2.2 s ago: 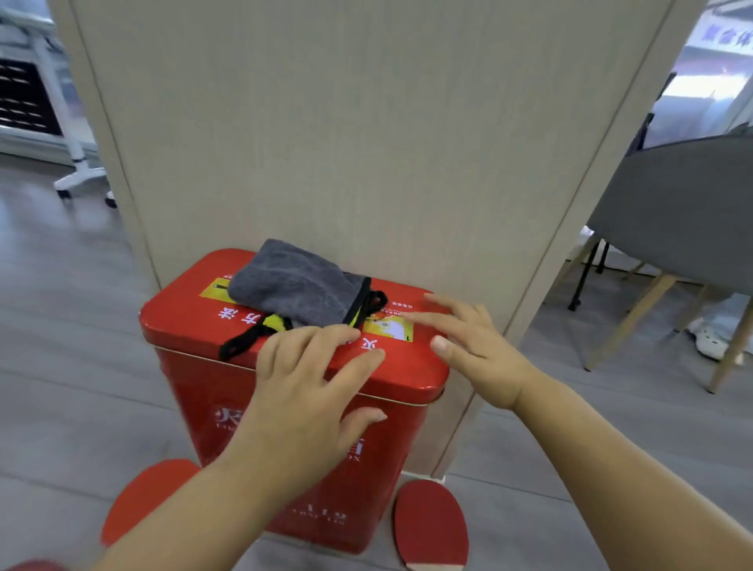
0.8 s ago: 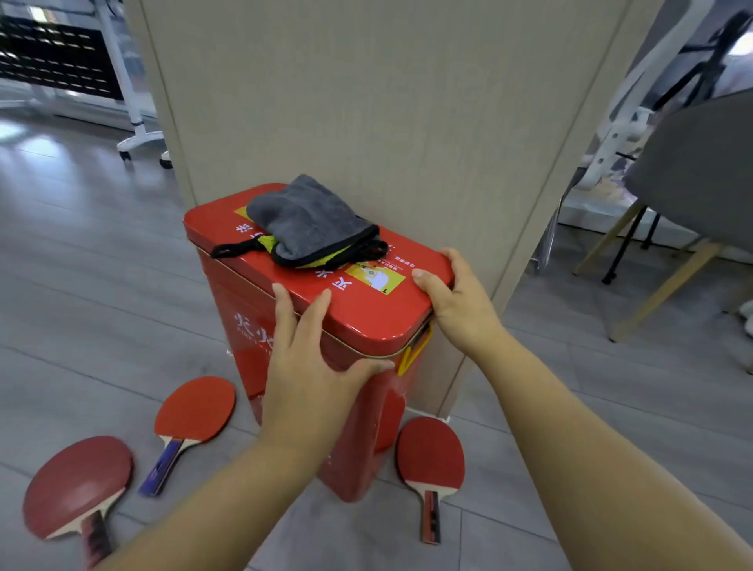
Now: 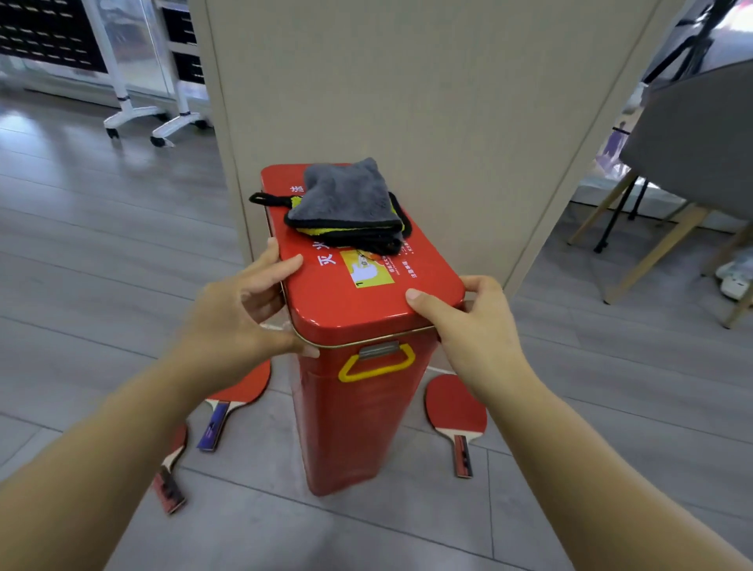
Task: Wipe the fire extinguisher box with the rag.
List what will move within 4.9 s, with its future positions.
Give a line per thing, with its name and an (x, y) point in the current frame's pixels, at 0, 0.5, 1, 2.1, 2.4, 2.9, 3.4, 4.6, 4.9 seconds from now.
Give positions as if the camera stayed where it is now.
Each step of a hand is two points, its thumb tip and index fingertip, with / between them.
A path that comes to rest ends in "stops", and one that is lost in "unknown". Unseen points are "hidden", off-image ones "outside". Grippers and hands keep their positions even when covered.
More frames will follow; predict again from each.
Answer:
red metal fire extinguisher box: (353, 324) (338, 328) stops
gray and yellow rag: (347, 208) (347, 208) (354, 216) (426, 342) (319, 369) (432, 348) (325, 367) (320, 414) (366, 402)
left hand: (318, 366)/(314, 259) (266, 361)/(273, 259) (257, 348)/(273, 263) (238, 304)/(265, 287) (232, 309)/(268, 295) (250, 326)/(274, 298) (244, 328)/(268, 290) (282, 364)/(277, 305) (281, 365)/(272, 304)
right hand: (411, 287)/(446, 278) (370, 308)/(416, 303) (287, 167)/(337, 158) (333, 373)/(353, 321) (267, 390)/(246, 370) (379, 371)/(418, 330) (288, 405)/(281, 373) (279, 441)/(255, 421) (344, 428)/(346, 399)

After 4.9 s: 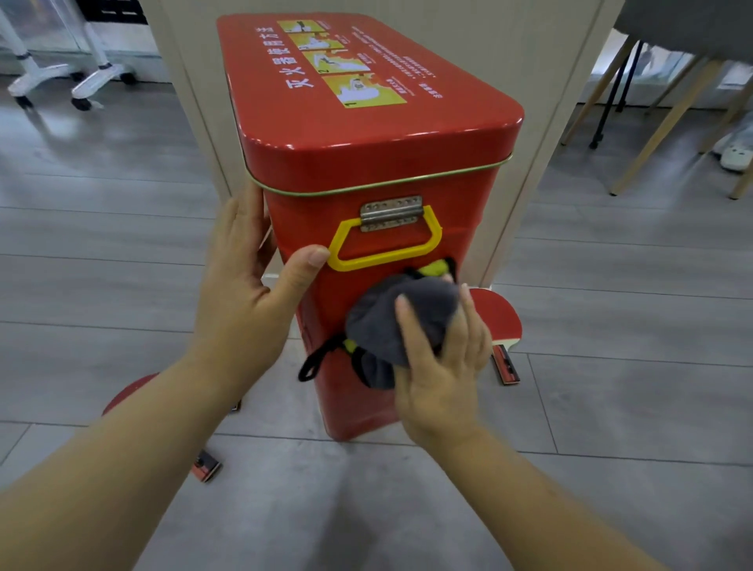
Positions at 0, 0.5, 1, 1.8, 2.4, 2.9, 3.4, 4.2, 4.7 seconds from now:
gray and yellow rag: (398, 324) (371, 351) (385, 362) (361, 395) (424, 387) (350, 420) (410, 409) (343, 461) (464, 412)
left hand: (317, 231)/(278, 175) (329, 277)/(288, 220) (331, 315)/(301, 257) (346, 339)/(319, 292) (349, 343)/(308, 305) (353, 344)/(313, 314) (366, 362)/(309, 329) (363, 368)/(320, 337) (323, 348)/(302, 332)
right hand: (401, 330)/(404, 284) (364, 361)/(378, 321) (396, 364)/(382, 339) (348, 408)/(333, 390) (415, 402)/(445, 354) (316, 444)/(333, 406) (410, 405)/(413, 396) (358, 473)/(349, 433) (468, 416)/(462, 371)

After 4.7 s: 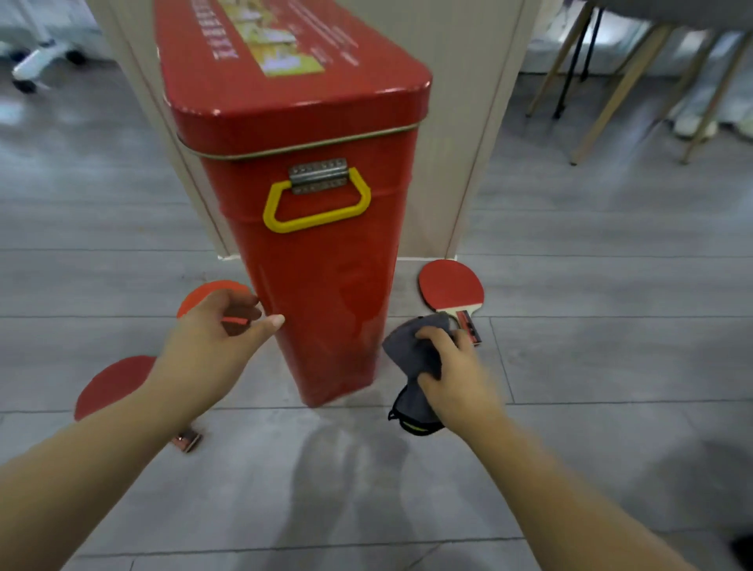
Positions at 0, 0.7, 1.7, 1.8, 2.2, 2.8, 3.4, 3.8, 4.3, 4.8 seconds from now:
red metal fire extinguisher box: (306, 177) (306, 177) (308, 182) (316, 180) (290, 168) (255, 183) (288, 175) (293, 177) (322, 156) (303, 152)
gray and yellow rag: (419, 365) outside (247, 5) stops
left hand: (280, 311)/(262, 299) outside (279, 210)/(221, 48) (273, 209)/(219, 29) (192, 198)/(171, 23) (84, 147)/(31, 4) (287, 162)/(153, 69) (274, 180)/(139, 74) (205, 172)/(118, 30) (156, 142)/(105, 27)
right hand: (423, 369)/(417, 329) outside (386, 47)/(398, 20) (402, 64)/(418, 29) (337, 75)/(387, 46) (340, 88)/(316, 64) (377, 18)/(373, 4) (377, 31)/(371, 12) (457, 20)/(465, 8) (439, 30)/(475, 22)

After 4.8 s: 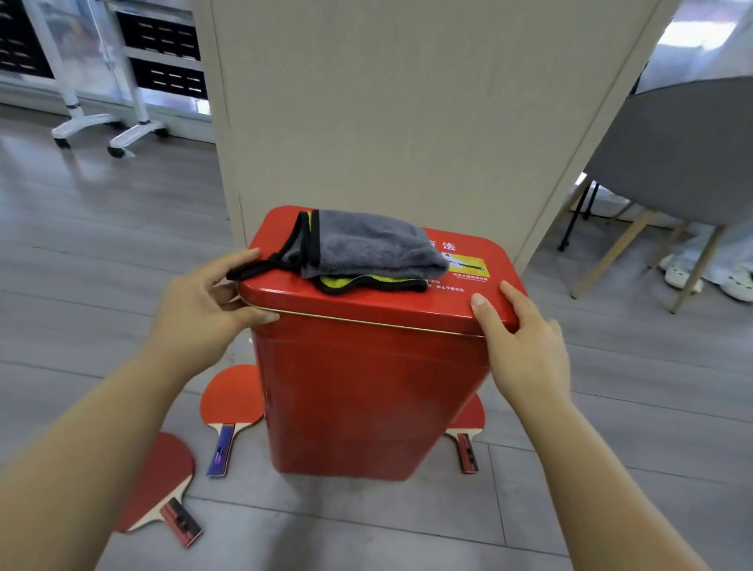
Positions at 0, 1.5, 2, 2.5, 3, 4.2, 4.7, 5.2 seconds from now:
gray and yellow rag: (359, 251) (496, 327) (407, 354) (436, 363) (394, 343) (288, 349) (430, 377) (413, 382)
left hand: (270, 321)/(260, 250) (265, 301)/(272, 270) (244, 300)/(276, 273) (262, 290)/(278, 277) (267, 291)/(273, 275) (252, 288)/(267, 277) (268, 306)/(265, 281) (266, 308)/(263, 281)
right hand: (481, 292)/(505, 274) (492, 376)/(518, 333) (423, 362)/(398, 347) (399, 369)/(435, 358) (364, 371)/(352, 360) (276, 371)/(269, 356) (410, 384)/(403, 362) (374, 386)/(387, 357)

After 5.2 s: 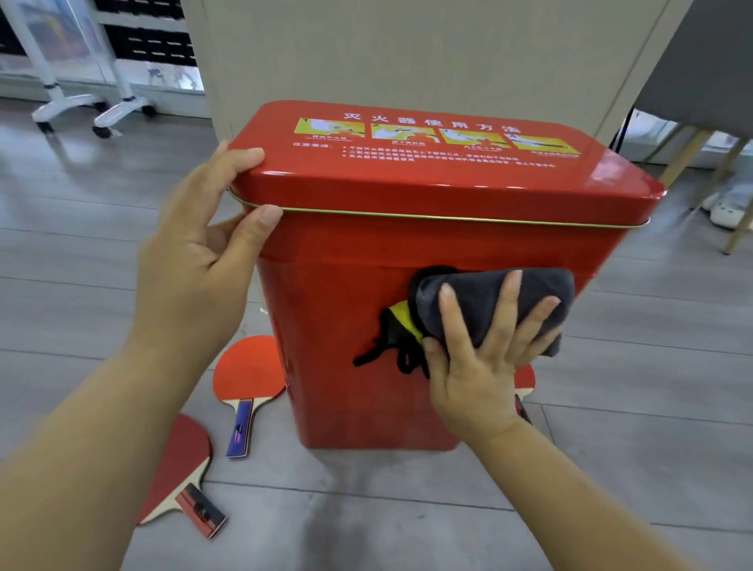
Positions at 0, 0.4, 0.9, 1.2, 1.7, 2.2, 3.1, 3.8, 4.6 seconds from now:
gray and yellow rag: (482, 312) (320, 301) (381, 334) (488, 340) (497, 347) (326, 339) (463, 376) (439, 382) (357, 397)
left hand: (276, 203)/(265, 144) (270, 220)/(251, 142) (283, 264)/(253, 224) (293, 288)/(269, 251) (286, 285)/(272, 255) (260, 283)/(270, 263) (304, 333)/(278, 298) (304, 331)/(280, 316) (299, 334)/(280, 314)
right hand: (428, 325)/(444, 282) (297, 328)/(273, 308) (386, 351)/(340, 342) (461, 358)/(442, 335) (460, 361)/(454, 335) (318, 364)/(298, 353) (482, 384)/(432, 374) (434, 395)/(405, 371) (373, 436)/(339, 422)

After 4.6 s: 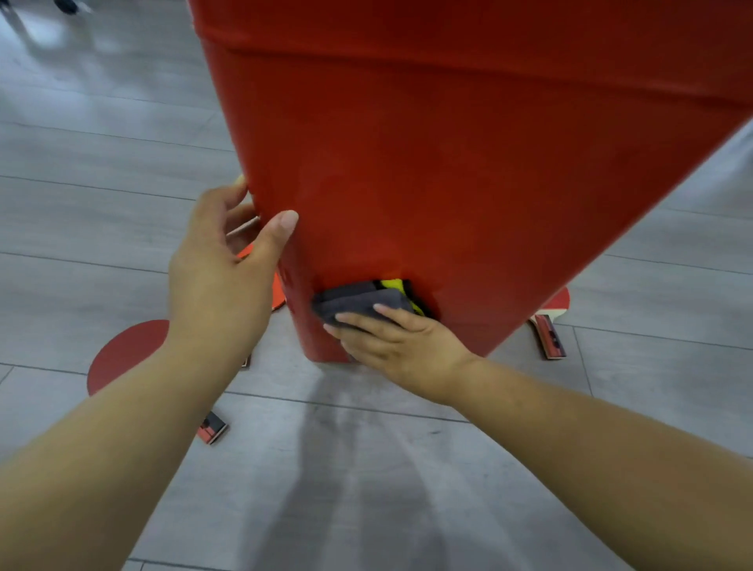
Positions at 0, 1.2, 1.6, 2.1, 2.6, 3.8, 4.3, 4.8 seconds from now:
gray and yellow rag: (367, 306) (443, 332) (361, 320) (336, 333) (463, 336) (374, 361) (307, 374) (365, 419)
left hand: (287, 208)/(261, 182) (288, 210)/(264, 207) (288, 215)/(262, 209) (293, 230)/(265, 213) (308, 266)/(272, 251) (305, 270)/(278, 264) (300, 272)/(277, 263) (300, 297)/(282, 278)
right hand: (385, 349)/(345, 333) (435, 356)/(451, 325) (334, 324)/(321, 319) (344, 377)/(320, 361) (447, 351)/(433, 347) (379, 368)/(397, 353) (319, 382)/(319, 356) (391, 407)/(369, 369)

